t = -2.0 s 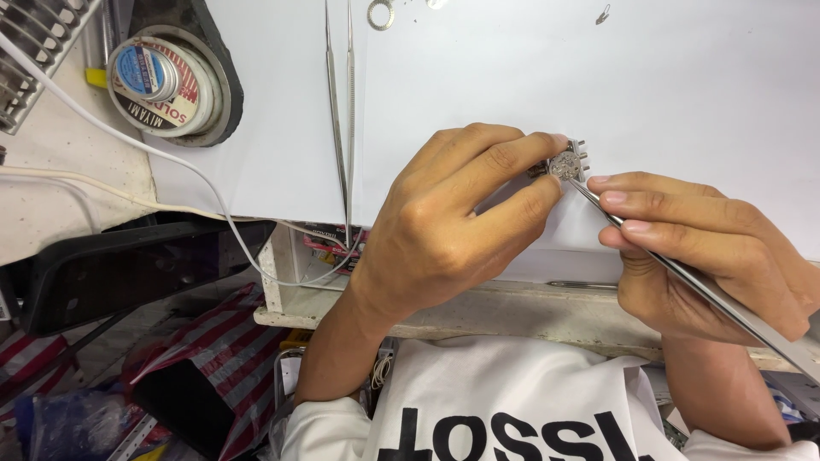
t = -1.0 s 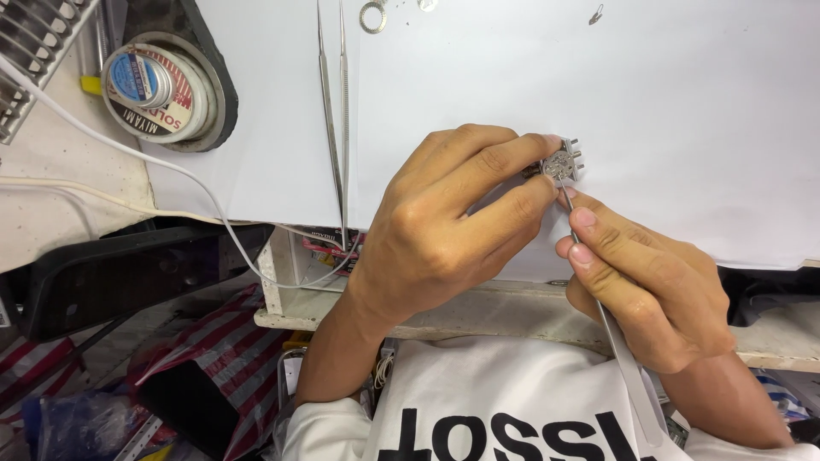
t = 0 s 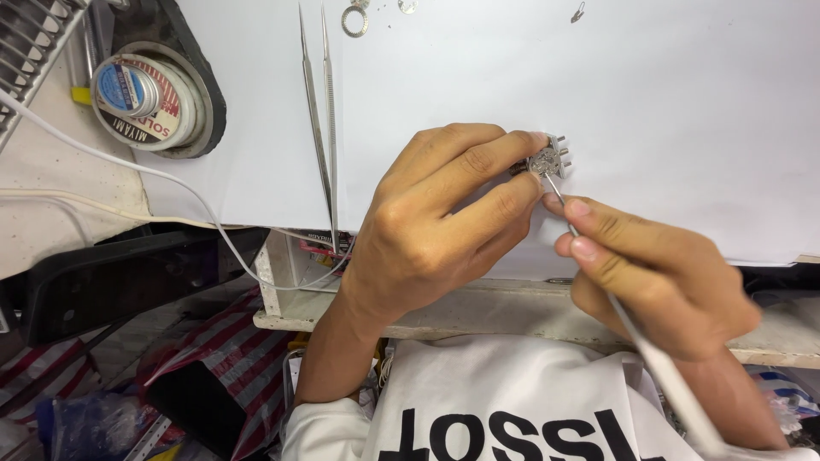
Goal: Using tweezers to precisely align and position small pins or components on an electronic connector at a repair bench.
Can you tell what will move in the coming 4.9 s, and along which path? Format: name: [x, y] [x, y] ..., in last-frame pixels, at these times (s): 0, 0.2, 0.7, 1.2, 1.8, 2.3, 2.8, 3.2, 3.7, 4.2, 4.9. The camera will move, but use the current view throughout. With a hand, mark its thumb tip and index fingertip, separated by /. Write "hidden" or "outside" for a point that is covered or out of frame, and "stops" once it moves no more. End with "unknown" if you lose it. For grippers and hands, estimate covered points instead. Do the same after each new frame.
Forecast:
steel tweezers: [630, 325] [683, 314] [695, 277] [696, 237] [711, 215] [698, 221] [695, 225] [690, 262] [690, 270] [694, 291] [695, 260]
small metal holder with watch movement: [547, 159] [548, 163] [546, 165] [546, 176] stops
left hand: [522, 173]/[520, 191] [521, 175]/[521, 194] [521, 174]/[516, 198] [522, 178]/[515, 205] [519, 179]/[514, 213] [523, 177]/[523, 208] stops
right hand: [590, 261]/[597, 228] [597, 224]/[610, 223] [636, 205]/[607, 238] [610, 196]/[620, 203] [687, 202]/[757, 197] [622, 205]/[659, 211] [617, 187]/[641, 226] [616, 220]/[621, 229] [618, 226]/[621, 229] [623, 251]/[628, 235] [627, 207]/[616, 200]

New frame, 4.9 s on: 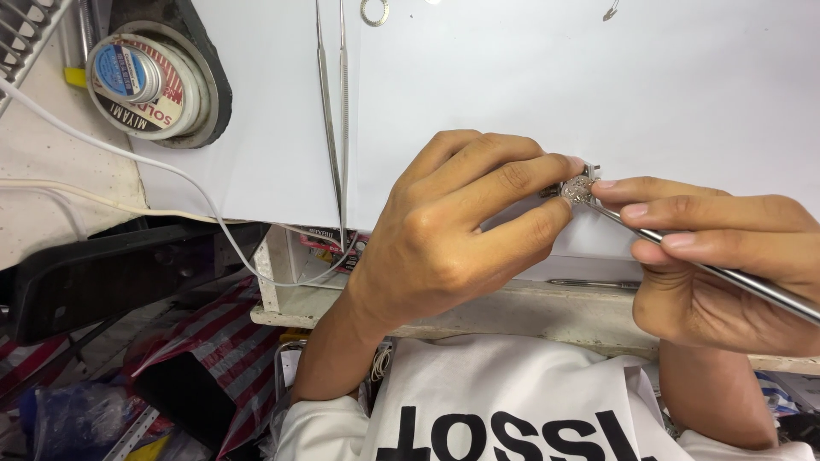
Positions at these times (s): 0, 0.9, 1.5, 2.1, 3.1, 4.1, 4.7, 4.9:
steel tweezers: [712, 269] [712, 268] [714, 267] [719, 264] [719, 257] stops
right hand: [645, 213]/[632, 205] [651, 214]/[646, 244] [652, 221]/[649, 244] [659, 218]/[669, 236] stops

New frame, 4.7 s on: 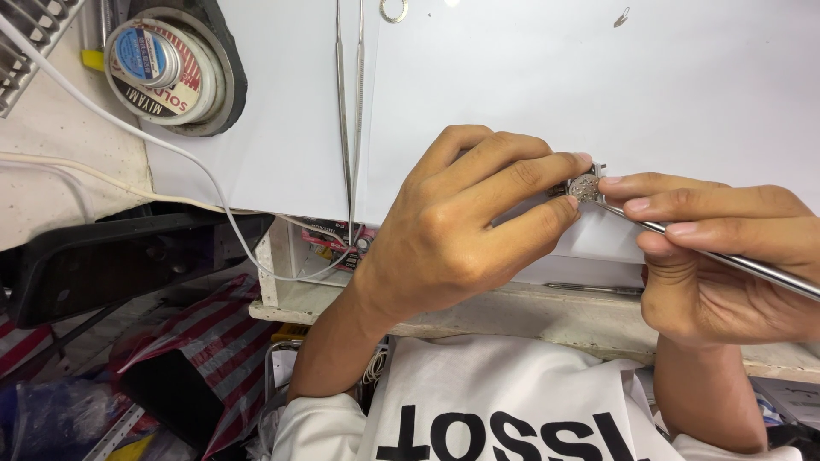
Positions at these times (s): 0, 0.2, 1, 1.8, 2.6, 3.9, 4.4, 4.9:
steel tweezers: [721, 257] [722, 257] [718, 261] [716, 281] [716, 279] [715, 285] [657, 332] [631, 338]
small metal holder with watch movement: [586, 186] [585, 185] [586, 184] [589, 182] [591, 179] [596, 175] [600, 173] [600, 169]
left hand: [576, 187]/[556, 213] [577, 189]/[558, 211] [567, 181]/[566, 205] [563, 176]/[564, 209] [564, 171]/[565, 209] [577, 182]/[580, 201] [579, 185]/[576, 202] [583, 187]/[577, 198]
right hand: [654, 213]/[665, 236] [655, 213]/[670, 235] [656, 214]/[656, 243] [652, 223]/[657, 252] [660, 216]/[650, 259] [638, 243]/[651, 236] [609, 253]/[630, 265] [597, 264]/[606, 272]

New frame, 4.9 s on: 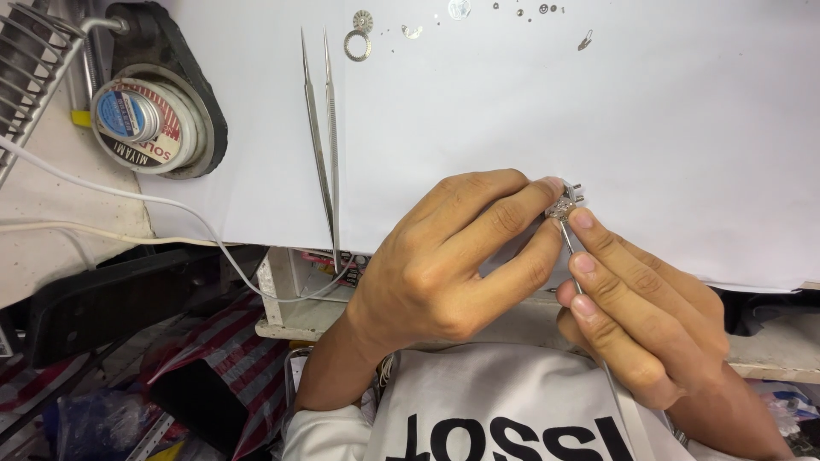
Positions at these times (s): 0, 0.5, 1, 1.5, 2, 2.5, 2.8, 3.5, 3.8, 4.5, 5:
steel tweezers: [610, 365] [599, 369] [628, 360] [684, 348] [707, 262] [721, 203] [725, 235] [746, 225] [746, 250] [718, 286] [724, 282]
small metal holder with watch movement: [562, 204] [567, 206] [565, 207] [566, 207] [562, 205] [561, 210] [565, 211] [575, 212] stops
left hand: [544, 224]/[545, 230] [548, 221]/[549, 234] [544, 218]/[547, 233] [547, 228]/[550, 228] [549, 225]/[547, 228] [543, 225]/[545, 234] [545, 216]/[547, 226] [551, 215]/[554, 231] [552, 211]/[556, 233] [551, 212]/[561, 227] [558, 217]/[563, 225]
right hand: [577, 287]/[583, 297] [572, 294]/[578, 299] [579, 286]/[601, 300] [608, 265]/[635, 274] [622, 222]/[631, 239] [604, 199]/[623, 209] [676, 234]/[699, 215] [687, 215]/[720, 201] [651, 233]/[686, 225] [631, 248]/[636, 239] [636, 245]/[643, 241]

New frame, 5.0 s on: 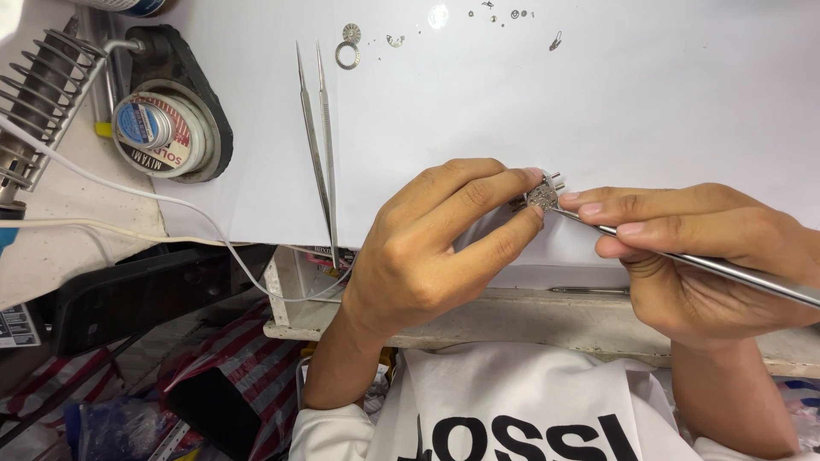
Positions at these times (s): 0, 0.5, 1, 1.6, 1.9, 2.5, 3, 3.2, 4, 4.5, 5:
steel tweezers: [697, 262] [695, 262] [696, 261] [694, 269] [693, 272] [695, 262] [693, 170] [684, 160] [688, 205] [685, 254] [688, 260]
small metal holder with watch movement: [542, 193] [541, 195] [540, 197] [537, 197] [536, 199] [533, 200] stops
left hand: [527, 201]/[533, 210] [522, 199]/[531, 211] [517, 200]/[530, 212] [518, 203]/[528, 212] [513, 201]/[525, 216] [511, 205]/[520, 216] [510, 202]/[521, 221] [506, 196]/[520, 220] [507, 198]/[518, 218] [500, 195]/[513, 220] [500, 201]/[516, 222]
right hand: [615, 232]/[618, 227] [605, 225]/[613, 230] [604, 222]/[620, 229] [615, 208]/[631, 251] [613, 210]/[625, 251] [617, 212]/[626, 245] [594, 182]/[607, 184] [588, 182]/[610, 173] [616, 213]/[630, 192] [613, 217]/[634, 243] [616, 211]/[629, 247]

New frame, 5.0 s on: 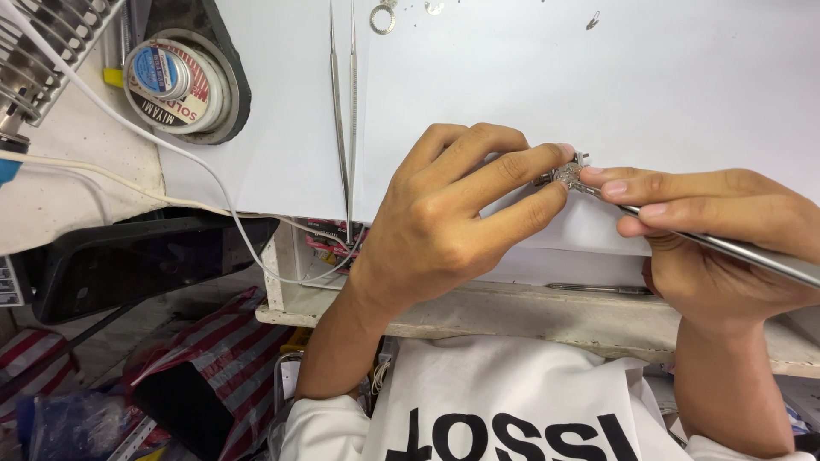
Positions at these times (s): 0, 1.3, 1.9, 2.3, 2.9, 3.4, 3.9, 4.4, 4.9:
steel tweezers: [710, 242] [704, 258] [635, 237] [623, 234] [624, 239] [625, 242] [629, 241] [621, 240] [702, 257]
small metal holder with watch movement: [568, 173] [549, 147] [455, 106] [456, 107] [461, 107] [463, 107] [466, 107] [468, 109] [505, 132]
tiny metal part: hidden hidden [473, 167] [473, 167] [473, 167] [473, 167] [473, 167] [474, 167] [552, 192]
left hand: [540, 168]/[552, 193] [533, 170]/[538, 171] [460, 136]/[447, 131] [460, 136]/[452, 131] [462, 134]/[458, 134] [463, 131]/[459, 131] [464, 134]/[461, 129] [464, 134]/[460, 134] [495, 163]/[491, 162]
right hand: [639, 193]/[650, 231] [613, 226]/[658, 218] [512, 182]/[541, 174] [506, 176]/[532, 174] [510, 179]/[536, 177] [515, 178]/[537, 179] [516, 176]/[542, 177] [513, 175]/[534, 179] [603, 207]/[640, 214]

